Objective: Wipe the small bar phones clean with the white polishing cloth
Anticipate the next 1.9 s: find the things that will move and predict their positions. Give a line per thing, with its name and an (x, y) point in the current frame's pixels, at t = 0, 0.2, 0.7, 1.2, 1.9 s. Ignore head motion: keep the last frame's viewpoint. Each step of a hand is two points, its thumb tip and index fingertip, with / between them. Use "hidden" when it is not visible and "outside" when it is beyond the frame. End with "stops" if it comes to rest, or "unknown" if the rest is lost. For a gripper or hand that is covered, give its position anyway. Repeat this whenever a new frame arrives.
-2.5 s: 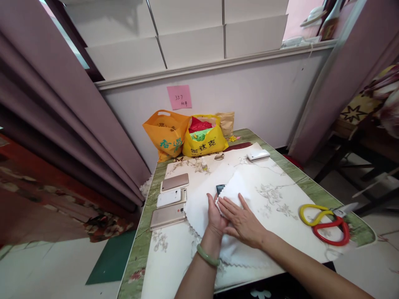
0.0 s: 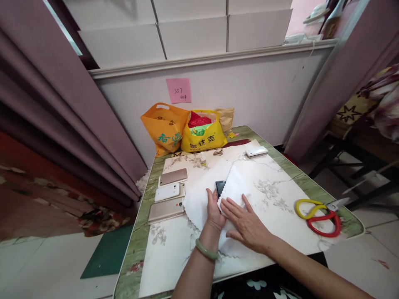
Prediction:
right hand: (225, 230)/(219, 204) (221, 220)/(216, 197) (224, 227)/(219, 202) (223, 212)/(220, 190) (225, 197)/(230, 197)

